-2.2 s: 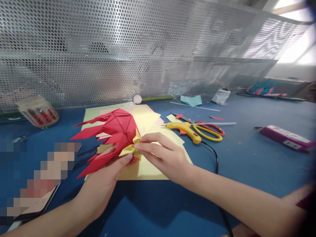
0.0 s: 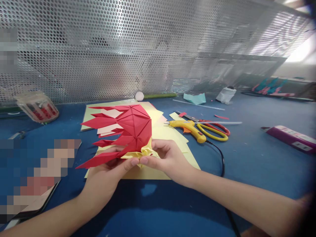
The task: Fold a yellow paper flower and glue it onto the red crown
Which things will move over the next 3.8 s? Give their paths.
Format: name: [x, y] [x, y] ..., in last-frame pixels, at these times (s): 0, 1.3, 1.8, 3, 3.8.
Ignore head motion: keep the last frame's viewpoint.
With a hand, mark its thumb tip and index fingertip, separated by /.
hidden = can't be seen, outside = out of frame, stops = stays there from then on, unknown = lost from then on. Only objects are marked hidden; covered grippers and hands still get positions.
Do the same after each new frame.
left hand: [140, 153]/[135, 146] [144, 159]/[137, 149] [147, 160]/[140, 147] [139, 154]/[134, 148] [135, 155]/[135, 143]

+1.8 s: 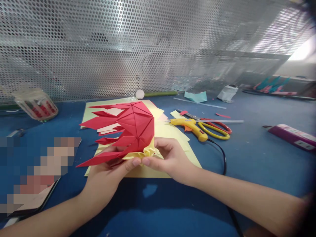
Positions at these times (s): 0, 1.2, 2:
left hand: [149, 159]/[141, 145] [140, 152]/[135, 146] [136, 153]/[136, 141]

